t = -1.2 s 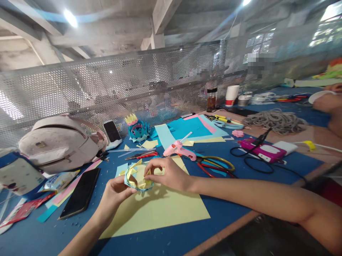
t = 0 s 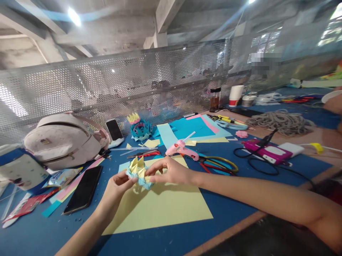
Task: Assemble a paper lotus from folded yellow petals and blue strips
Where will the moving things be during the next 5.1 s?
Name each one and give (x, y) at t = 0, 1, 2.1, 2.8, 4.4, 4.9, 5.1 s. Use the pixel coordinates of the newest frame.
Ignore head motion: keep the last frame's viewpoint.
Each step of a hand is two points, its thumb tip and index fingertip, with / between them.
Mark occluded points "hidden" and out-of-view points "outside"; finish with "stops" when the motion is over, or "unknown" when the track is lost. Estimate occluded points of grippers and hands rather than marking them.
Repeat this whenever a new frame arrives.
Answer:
yellow and blue paper lotus ring: (139, 174) (141, 177) (140, 174) (152, 199) (154, 198) (150, 196) (152, 196)
left hand: (140, 177)/(140, 174) (141, 180)/(138, 184) (142, 183)/(139, 183) (139, 202)/(140, 206) (140, 202)/(142, 207) (136, 201)/(141, 203) (137, 200)/(140, 204)
right hand: (149, 182)/(144, 176) (151, 182)/(146, 183) (147, 183)/(148, 179) (154, 189)/(156, 190) (152, 190)/(162, 192) unknown

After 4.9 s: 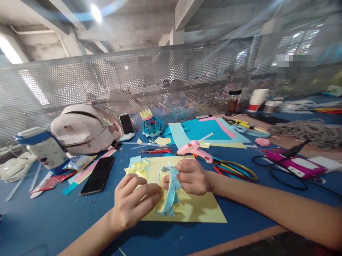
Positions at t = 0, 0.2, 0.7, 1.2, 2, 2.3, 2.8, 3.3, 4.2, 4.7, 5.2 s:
yellow and blue paper lotus ring: (170, 191) (170, 191) (152, 172) (152, 165) (152, 166) (152, 166) (152, 166) (152, 164) (174, 191) stops
left hand: (157, 193)/(160, 196) (157, 192)/(159, 197) (155, 181)/(151, 187) (153, 172)/(148, 174) (154, 172)/(151, 172) (154, 171)/(153, 170) (154, 171)/(154, 169) (155, 173)/(154, 170) (159, 200)/(165, 199) (160, 201)/(165, 200) (163, 204)/(167, 200)

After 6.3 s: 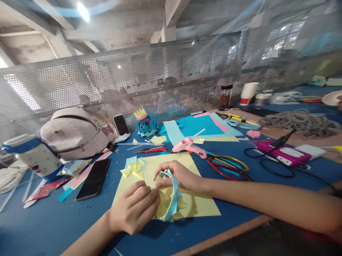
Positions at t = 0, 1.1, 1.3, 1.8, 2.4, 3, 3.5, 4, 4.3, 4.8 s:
yellow and blue paper lotus ring: (168, 195) (171, 198) (171, 198) (166, 193) (144, 163) (147, 168) (153, 167) (153, 167) (152, 167) (151, 170)
left hand: (156, 203)/(160, 198) (156, 204)/(161, 201) (155, 205)/(160, 200) (152, 199)/(158, 196) (149, 176)/(146, 175) (151, 176)/(149, 171) (151, 173)/(150, 177) (153, 179)/(153, 183) (151, 178)/(151, 181) (149, 179)/(151, 182)
right hand: (155, 190)/(153, 182) (155, 187)/(156, 185) (154, 185)/(156, 184) (155, 178)/(154, 180) (157, 167)/(152, 169) (157, 177)/(158, 175) (158, 175)/(161, 176) (159, 175)/(162, 175) (158, 175)/(161, 174) (158, 182)/(160, 180)

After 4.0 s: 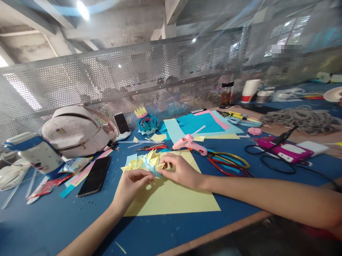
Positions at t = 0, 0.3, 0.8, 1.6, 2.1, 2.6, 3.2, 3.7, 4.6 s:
yellow and blue paper lotus ring: (153, 163) (152, 163) (152, 165) (158, 149) (157, 150) (157, 151) (157, 153) (157, 153) (156, 159)
left hand: (153, 175)/(153, 179) (151, 174)/(151, 176) (149, 174)/(151, 178) (146, 170)/(146, 173) (144, 171)/(146, 170) (144, 170)/(144, 177) (143, 167)/(146, 168) (143, 172)/(149, 168) (137, 188)/(147, 184)
right hand: (159, 170)/(162, 170) (158, 171)/(161, 170) (158, 177)/(160, 176) (163, 158)/(166, 159) (162, 160)/(163, 161) (161, 161)/(164, 161) (161, 162)/(163, 162) (161, 162)/(163, 162) (160, 168)/(162, 167)

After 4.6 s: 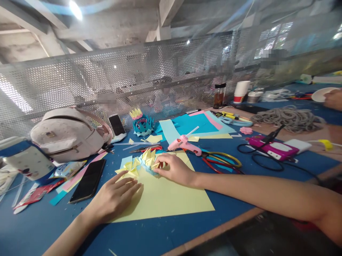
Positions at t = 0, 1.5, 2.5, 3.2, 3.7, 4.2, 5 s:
left hand: (131, 192)/(142, 186) (137, 195)/(143, 190) (135, 194)/(143, 180) (134, 180)/(141, 176) (155, 175)/(153, 181) (134, 168)/(133, 173) (129, 178)/(130, 180)

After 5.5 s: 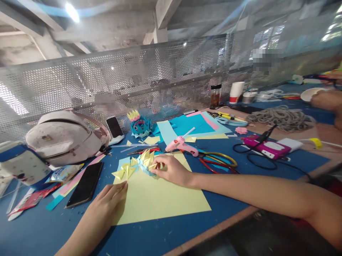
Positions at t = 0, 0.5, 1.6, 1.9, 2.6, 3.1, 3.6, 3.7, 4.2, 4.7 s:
left hand: (118, 198)/(130, 185) (117, 208)/(130, 191) (117, 194)/(128, 181) (114, 223)/(126, 205) (125, 222)/(135, 188) (105, 244)/(122, 207) (125, 219)/(136, 186) (125, 219)/(134, 184) (113, 222)/(122, 186) (119, 229)/(132, 188)

